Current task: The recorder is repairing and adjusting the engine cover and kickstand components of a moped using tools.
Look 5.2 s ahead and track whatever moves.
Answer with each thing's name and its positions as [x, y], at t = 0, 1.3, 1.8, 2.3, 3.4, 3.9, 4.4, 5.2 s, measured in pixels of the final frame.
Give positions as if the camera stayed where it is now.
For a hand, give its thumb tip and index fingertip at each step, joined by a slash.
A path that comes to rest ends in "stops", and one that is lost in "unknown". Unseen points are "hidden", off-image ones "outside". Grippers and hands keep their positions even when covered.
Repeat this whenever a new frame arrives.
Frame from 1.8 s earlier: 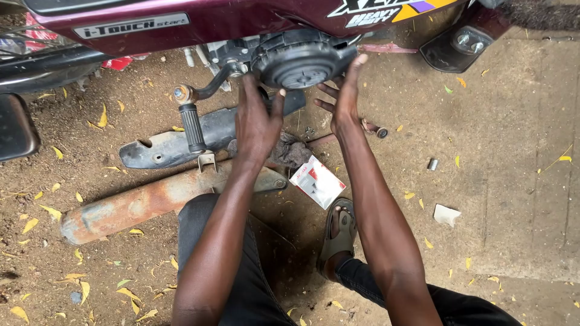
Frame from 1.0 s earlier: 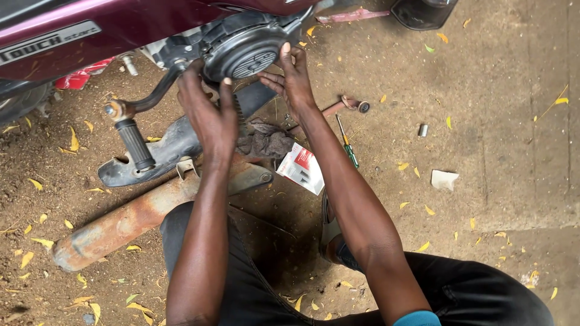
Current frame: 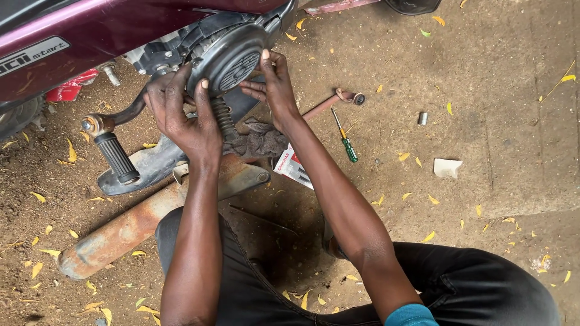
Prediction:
round black engine cover: [232, 58] [230, 56] [228, 60] [225, 58] [227, 53] [228, 51] [229, 46] [198, 52]
left hand: [204, 81]/[192, 68] [194, 86]/[182, 67] [198, 86]/[175, 64] [194, 82]/[185, 68] [194, 80]/[182, 63] [225, 85]/[180, 65] [228, 90]/[184, 57] [270, 59]/[228, 22]
right hand: [265, 54]/[263, 56] [264, 61]/[279, 45] [260, 60]/[281, 42] [262, 60]/[284, 41] [247, 74]/[282, 41] [252, 72]/[282, 39] [255, 71]/[283, 36] [230, 47]/[231, 31]

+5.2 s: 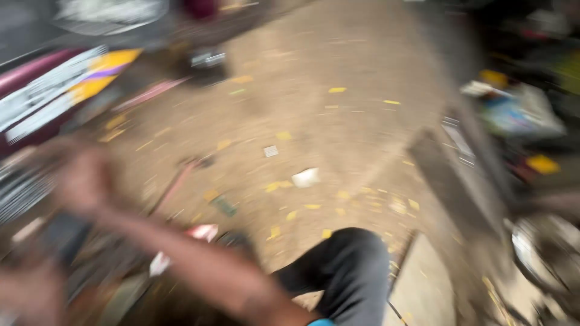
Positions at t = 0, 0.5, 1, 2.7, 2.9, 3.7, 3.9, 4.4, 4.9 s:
round black engine cover: [20, 186] [63, 179] [53, 176] [45, 189] [55, 170] [61, 166] [65, 166] [56, 163] [56, 164]
right hand: [62, 167]/[57, 153] [59, 162]/[71, 150] [47, 157]/[69, 156] [57, 163]/[76, 159] [97, 140]/[92, 135] [104, 155]/[106, 133] [98, 188]/[99, 153] [178, 163]/[170, 156] [174, 200]/[175, 195]

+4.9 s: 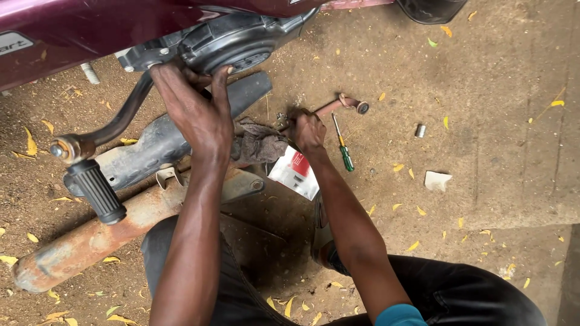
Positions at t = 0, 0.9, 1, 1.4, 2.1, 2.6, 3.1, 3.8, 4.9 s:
small metal screw: hidden [294, 89] [292, 82] [278, 32] [278, 19] [277, 22] [278, 27] [275, 25] hidden
right hand: [290, 123]/[293, 119] [292, 97]/[295, 86] [291, 88]/[295, 76] [282, 43]/[289, 29] [283, 31]/[291, 21] [279, 33]/[289, 20] [277, 35]/[280, 32] [276, 29]/[286, 16] [279, 29]/[284, 22]

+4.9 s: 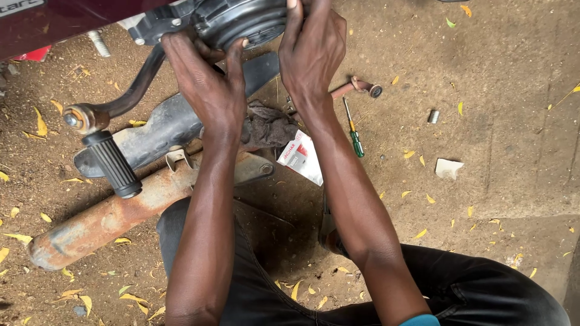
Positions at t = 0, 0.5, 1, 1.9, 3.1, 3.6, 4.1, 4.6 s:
round black engine cover: [243, 21] [248, 20] [245, 21] [239, 31] [243, 32] [244, 34] [243, 33] [240, 30]
left hand: [239, 38]/[201, 32] [242, 38]/[202, 30] [231, 45]/[180, 27] [225, 51]/[183, 32] [233, 47]/[195, 39] [234, 49]/[196, 39] [230, 55]/[185, 34] [232, 40]/[175, 24]
right hand: [294, 2]/outside [314, 64]/[308, 65] [300, 111]/[293, 101] [281, 43]/[287, 35] [282, 35]/[274, 37] [284, 36]/[276, 40] [289, 34]/[277, 39] [288, 30]/[276, 36]

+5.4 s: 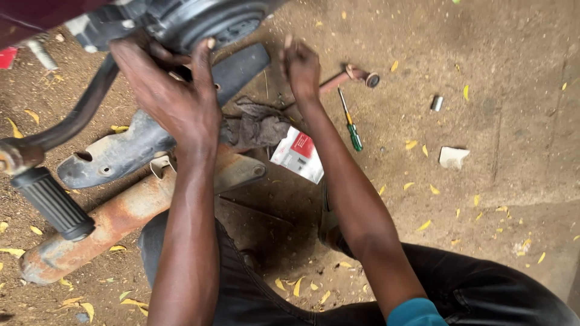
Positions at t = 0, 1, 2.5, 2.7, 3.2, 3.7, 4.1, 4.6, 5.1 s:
round black engine cover: [213, 23] [199, 11] [154, 26] [157, 18] [148, 28] stops
small metal screw: hidden hidden [161, 25] [160, 22] [163, 14] [167, 12] [163, 13] [165, 6] [162, 17]
left hand: [204, 34]/[142, 25] [208, 37]/[157, 36] [157, 43]/[160, 22] [162, 42]/[163, 21] [166, 40]/[163, 21] [161, 34]/[170, 18] [153, 37]/[159, 13] [167, 34]/[154, 14] [161, 27]/[157, 24]
right hand: [287, 41]/[279, 53] [282, 87]/[277, 84] [169, 30]/[163, 15] [166, 27]/[163, 13] [170, 21]/[174, 18] [172, 20]/[179, 11] [169, 22]/[173, 15] [174, 13]/[183, 4] [326, 80]/[323, 69]

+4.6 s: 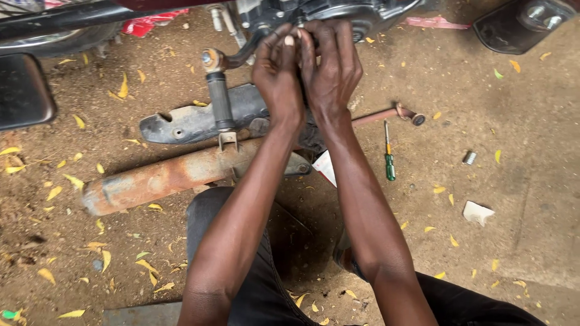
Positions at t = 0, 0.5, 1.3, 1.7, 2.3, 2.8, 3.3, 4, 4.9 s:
green and yellow screwdriver: [389, 156] [389, 156] [381, 135] [309, 102] [308, 91] [310, 88] [308, 93] [308, 92] [313, 91]
small metal screw: [300, 25] [295, 32] [288, 32] [294, 31] [298, 28] [297, 25] [300, 26] stops
left hand: [291, 44]/[289, 29] [290, 38]/[289, 35] [284, 41]/[288, 36] [287, 36]/[292, 32] [290, 35]/[295, 31] [289, 32]/[295, 30] [292, 34]/[307, 34] [298, 39]/[312, 43] [306, 54]/[319, 52]
right hand: [306, 30]/[313, 27] [380, 113]/[381, 104] [377, 141]/[384, 131] [311, 123]/[315, 103] [313, 109]/[311, 92] [313, 111]/[317, 99] [308, 109]/[311, 101] [313, 113]/[311, 103] [319, 115]/[321, 113]

